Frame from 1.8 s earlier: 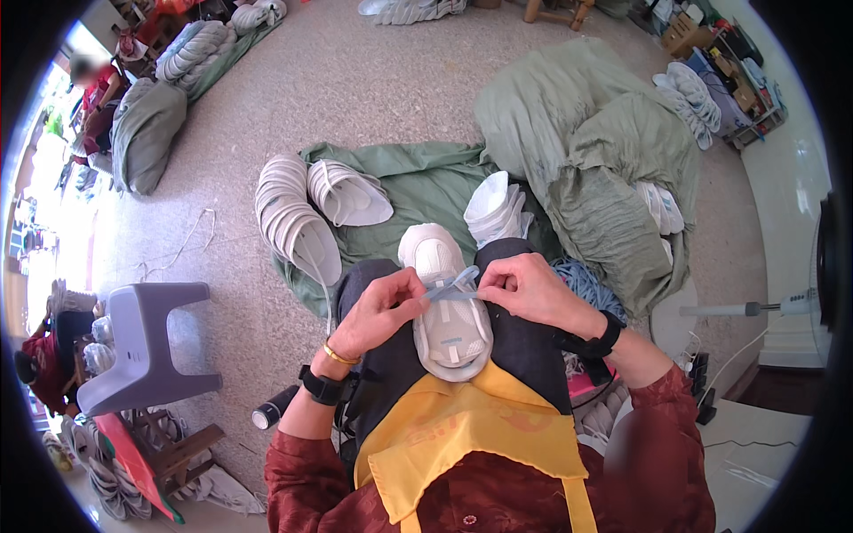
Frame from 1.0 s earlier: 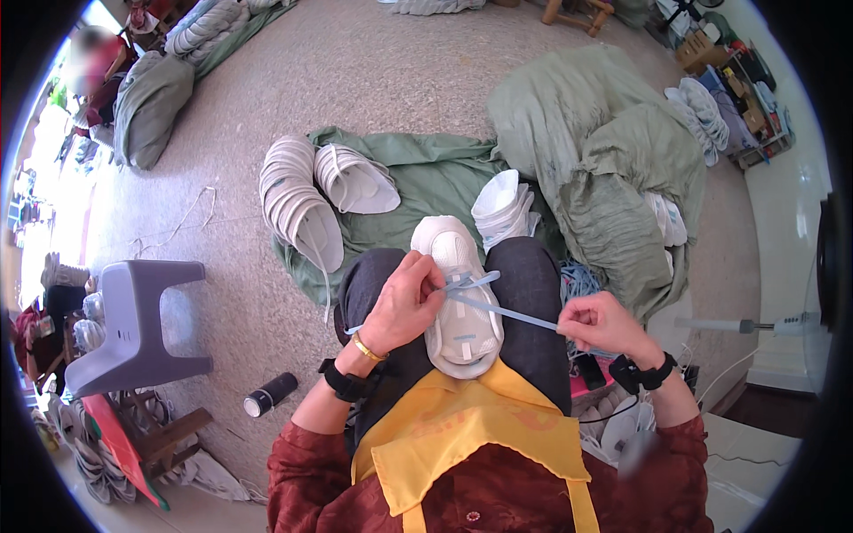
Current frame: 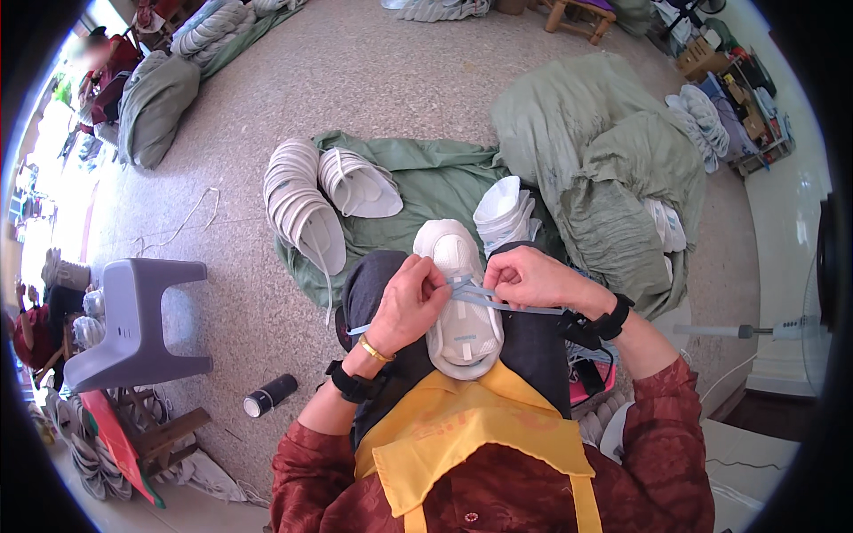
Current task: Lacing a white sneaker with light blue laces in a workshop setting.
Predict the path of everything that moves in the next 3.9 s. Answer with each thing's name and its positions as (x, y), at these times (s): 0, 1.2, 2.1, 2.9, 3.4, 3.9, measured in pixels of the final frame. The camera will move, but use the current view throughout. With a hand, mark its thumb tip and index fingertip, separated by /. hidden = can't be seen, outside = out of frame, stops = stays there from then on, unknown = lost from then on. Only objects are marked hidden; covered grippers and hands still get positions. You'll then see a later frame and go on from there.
left hand: (445, 290)/(437, 287) (433, 321)/(422, 316) (381, 347)/(365, 344) (383, 315)/(374, 318) (384, 301)/(373, 304) (381, 306)/(369, 307)
right hand: (502, 290)/(492, 290) (482, 276)/(487, 275) (507, 313)/(514, 312) (480, 316)/(485, 306) (478, 310)/(476, 303) (490, 295)/(485, 289)

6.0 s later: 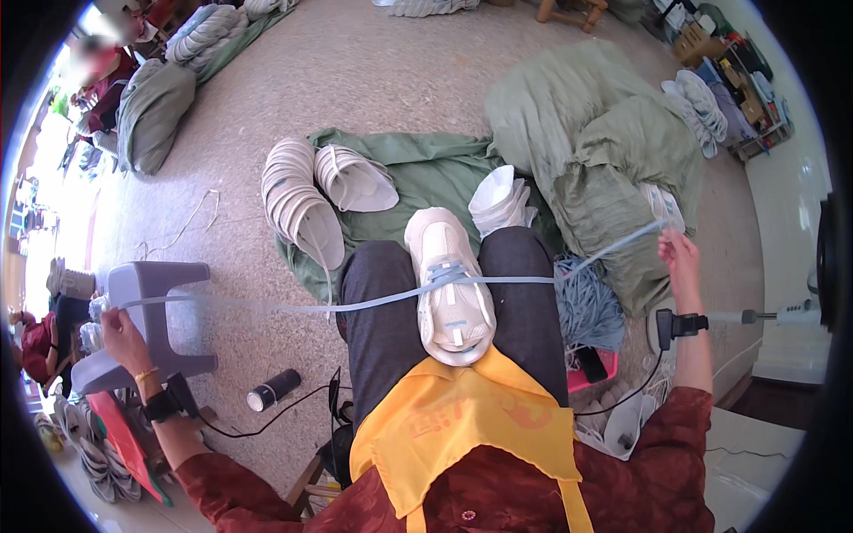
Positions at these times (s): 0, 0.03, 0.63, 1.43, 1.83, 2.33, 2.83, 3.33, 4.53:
left hand: (132, 310)/(132, 314) (123, 307)/(123, 311) (403, 327)/(393, 329) (406, 290)/(397, 293) (415, 284)/(403, 289) (415, 285)/(404, 290) (424, 283)/(412, 285) (426, 285)/(414, 281) (426, 292)/(422, 278)
right hand: (664, 238)/(658, 242) (668, 231)/(660, 232) (484, 263)/(481, 258) (472, 271)/(475, 264) (475, 272)/(482, 268) (474, 286)/(481, 272) (478, 280)/(479, 270) (485, 292)/(479, 283) (471, 295)/(475, 288)

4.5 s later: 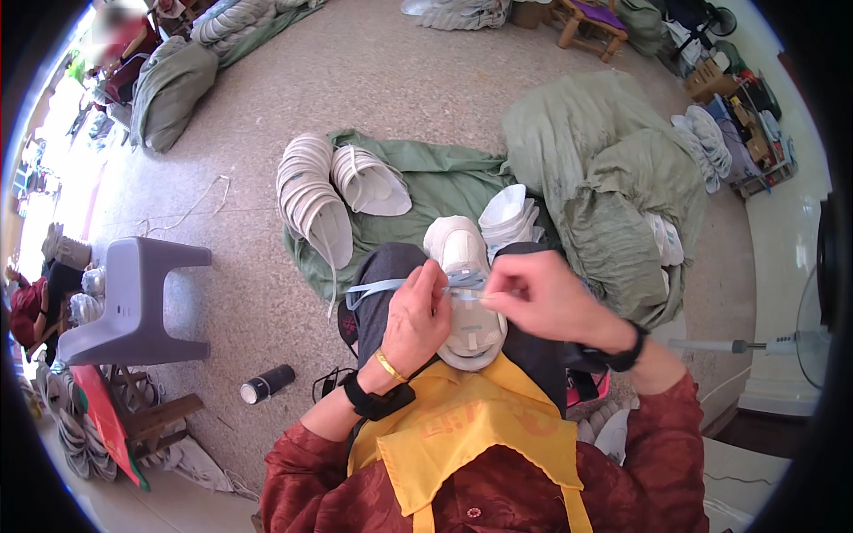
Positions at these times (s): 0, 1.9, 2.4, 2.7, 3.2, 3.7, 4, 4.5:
left hand: (442, 297)/(441, 282) (446, 300)/(435, 294) (447, 308)/(434, 306) (447, 311)/(435, 309) (445, 315)/(432, 312) (433, 337)/(422, 334) (400, 359)/(390, 357) (375, 361)/(364, 357)
right hand: (491, 301)/(495, 295) (553, 299)/(556, 294) (490, 287)/(488, 279) (507, 289)/(505, 294) (512, 294)/(500, 298) (486, 292)/(506, 296) (488, 289)/(499, 288) (508, 317)/(510, 305)

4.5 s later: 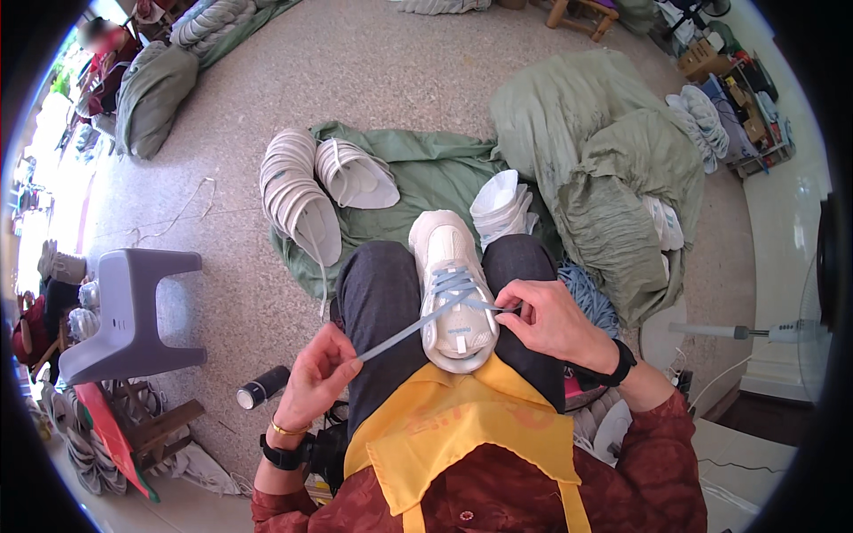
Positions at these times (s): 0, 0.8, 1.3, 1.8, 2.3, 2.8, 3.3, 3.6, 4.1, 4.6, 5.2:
left hand: (363, 367)/(352, 363) (293, 351)/(287, 349) (196, 349)/(192, 351) (178, 348)/(174, 350) (195, 293)/(195, 299) (409, 335)/(401, 333) (410, 315)/(405, 314) (413, 303)/(405, 303) (419, 297)/(411, 299) (422, 301)/(414, 300) (425, 295)/(416, 294)
right hand: (501, 316)/(503, 303) (604, 268)/(604, 262) (667, 268)/(665, 266) (676, 273)/(674, 274) (633, 237)/(624, 233) (495, 278)/(490, 271) (491, 284)/(486, 279) (483, 285)/(482, 279) (486, 284)/(491, 280) (488, 298)/(488, 285) (495, 308)/(488, 298)

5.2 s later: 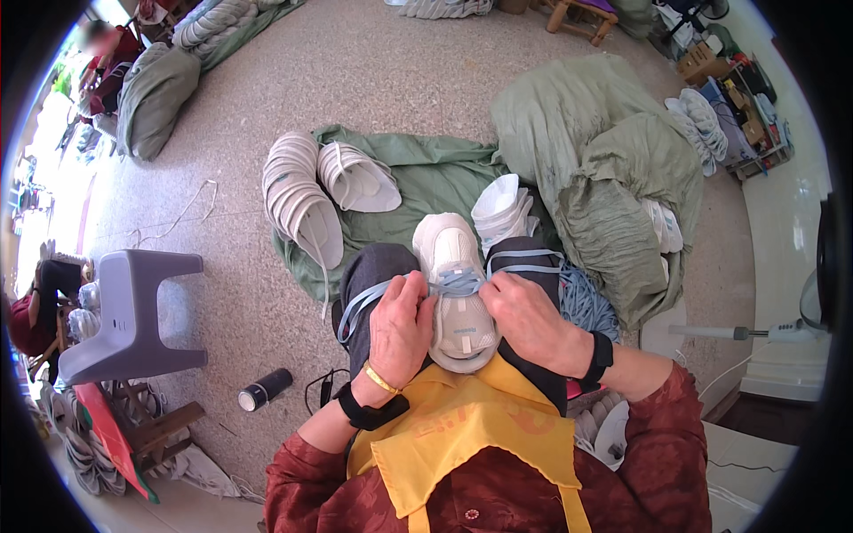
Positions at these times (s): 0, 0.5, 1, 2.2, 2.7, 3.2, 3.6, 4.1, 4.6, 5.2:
light blue shoelace: (457, 284) (447, 281) (435, 282) (459, 293) stops
left hand: (429, 296)/(420, 296) (439, 315)/(425, 301) (431, 312)/(427, 299) (295, 333)/(284, 335) (428, 305)/(427, 296) (437, 302)/(430, 294) (428, 289)/(423, 289) (444, 306)/(433, 297) (441, 315)/(426, 311) (432, 332)/(418, 325)
right hand: (498, 310)/(492, 300) (457, 310)/(456, 298) (445, 301)/(450, 295) (630, 274)/(627, 276) (518, 305)/(517, 294) (514, 309)/(517, 302) (514, 310)/(518, 304) (548, 302)/(558, 305) (489, 301)/(491, 288) (498, 292)/(489, 286)

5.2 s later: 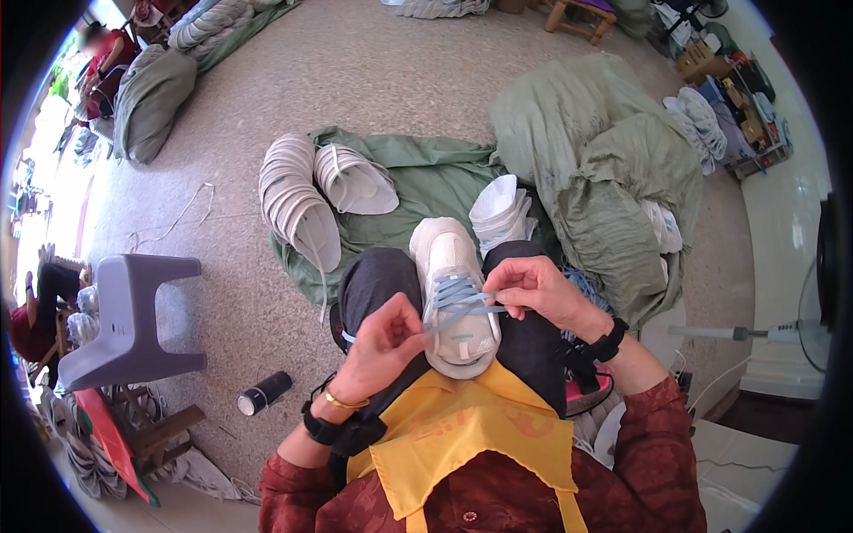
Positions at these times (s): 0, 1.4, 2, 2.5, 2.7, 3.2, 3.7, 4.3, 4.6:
left hand: (430, 338)/(416, 331) (401, 350)/(393, 348) (391, 344)/(379, 340) (382, 378)/(372, 372) (388, 371)/(376, 366) (403, 349)/(387, 345) (435, 340)/(419, 337) (356, 317)/(344, 324) (332, 272)/(323, 289)
right hand: (496, 297)/(487, 291) (479, 286)/(485, 284) (476, 290)/(477, 289) (480, 286)/(484, 280) (483, 292)/(484, 286) (491, 292)/(496, 288) (497, 281)/(506, 279) (498, 317)/(501, 316) (503, 332)/(504, 336)

